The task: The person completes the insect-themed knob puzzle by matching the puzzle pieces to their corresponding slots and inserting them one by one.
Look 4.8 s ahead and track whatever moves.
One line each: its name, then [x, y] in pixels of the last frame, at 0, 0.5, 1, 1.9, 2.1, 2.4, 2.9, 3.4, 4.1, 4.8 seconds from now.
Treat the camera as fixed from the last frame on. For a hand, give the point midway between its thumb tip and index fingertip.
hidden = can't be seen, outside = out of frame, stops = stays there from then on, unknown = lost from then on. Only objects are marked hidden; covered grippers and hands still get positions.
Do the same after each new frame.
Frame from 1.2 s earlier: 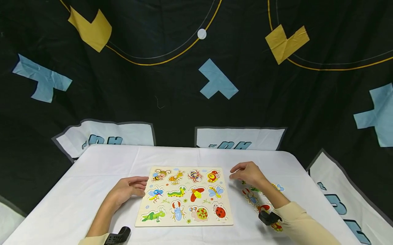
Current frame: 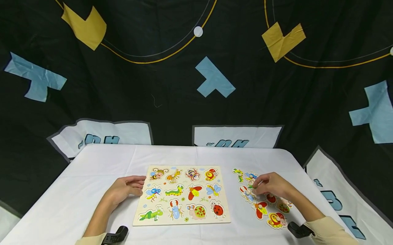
red and yellow bug puzzle piece: [277, 220] [277, 220] [277, 220] [277, 221] [276, 221] [277, 221] [272, 214] [263, 201] [244, 186] [230, 180]
right hand: [248, 188] [258, 198] [267, 209] [270, 217] [270, 217] [270, 216] [267, 210] [256, 197] [238, 184] [225, 177]

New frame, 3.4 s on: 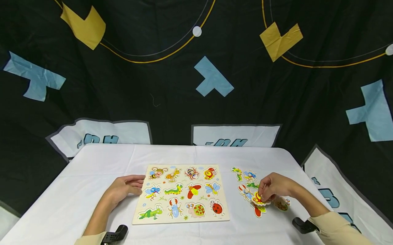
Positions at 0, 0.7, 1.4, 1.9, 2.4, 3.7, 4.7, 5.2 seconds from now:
red and yellow bug puzzle piece: [261, 199] [243, 185] [229, 179] [220, 175] [213, 174] stops
right hand: [255, 196] [237, 183] [224, 176] [215, 172] [209, 171] [204, 171] [204, 171] [207, 170]

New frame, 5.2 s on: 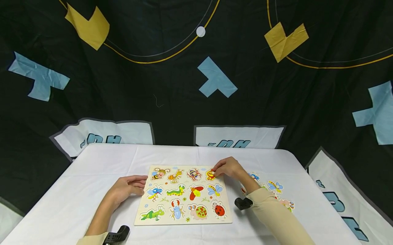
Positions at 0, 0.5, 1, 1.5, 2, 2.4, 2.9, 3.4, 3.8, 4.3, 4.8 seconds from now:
blue fly puzzle piece: [254, 178] [254, 178] [254, 178] [254, 178] [254, 178] [254, 178] [252, 178] [252, 178] [251, 176] [247, 175] [240, 175]
right hand: [210, 171] [220, 168] [233, 167] [241, 170] [245, 174] [246, 176] [246, 176] [246, 176] [246, 174] [242, 172] [235, 172]

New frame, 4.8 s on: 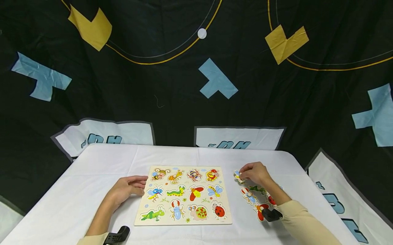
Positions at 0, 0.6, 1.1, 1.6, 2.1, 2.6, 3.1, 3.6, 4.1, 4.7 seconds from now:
blue fly puzzle piece: [240, 176] [230, 176] [220, 175] [206, 175] [193, 177] [182, 179] [172, 183] [163, 189] [157, 192] [154, 194]
right hand: [235, 173] [225, 173] [215, 172] [201, 172] [188, 175] [178, 178] [167, 183] [159, 188] [154, 190] [151, 192]

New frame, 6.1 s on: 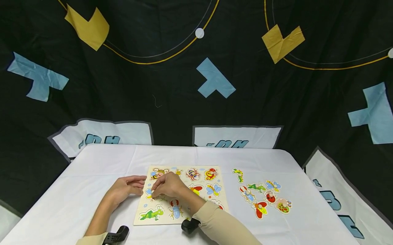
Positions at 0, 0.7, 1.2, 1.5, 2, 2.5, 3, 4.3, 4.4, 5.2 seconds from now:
right hand: [149, 192] [158, 188] [172, 181] [181, 178] [189, 174] [198, 171] [212, 168] [233, 168] [233, 170] [233, 174]

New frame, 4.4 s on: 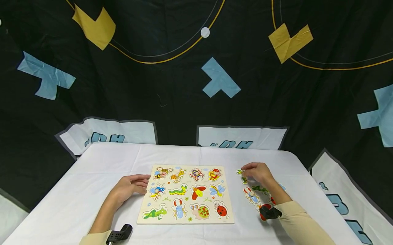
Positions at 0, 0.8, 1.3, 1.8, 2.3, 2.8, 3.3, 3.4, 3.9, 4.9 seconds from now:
green caterpillar puzzle piece: [243, 177] [243, 177] [243, 176] [243, 177] [242, 177] [240, 178] [235, 178] [233, 178] [224, 179] [205, 181]
right hand: [237, 170] [237, 175] [237, 176] [237, 176] [236, 176] [235, 175] [230, 175] [229, 175] [220, 176] [202, 179]

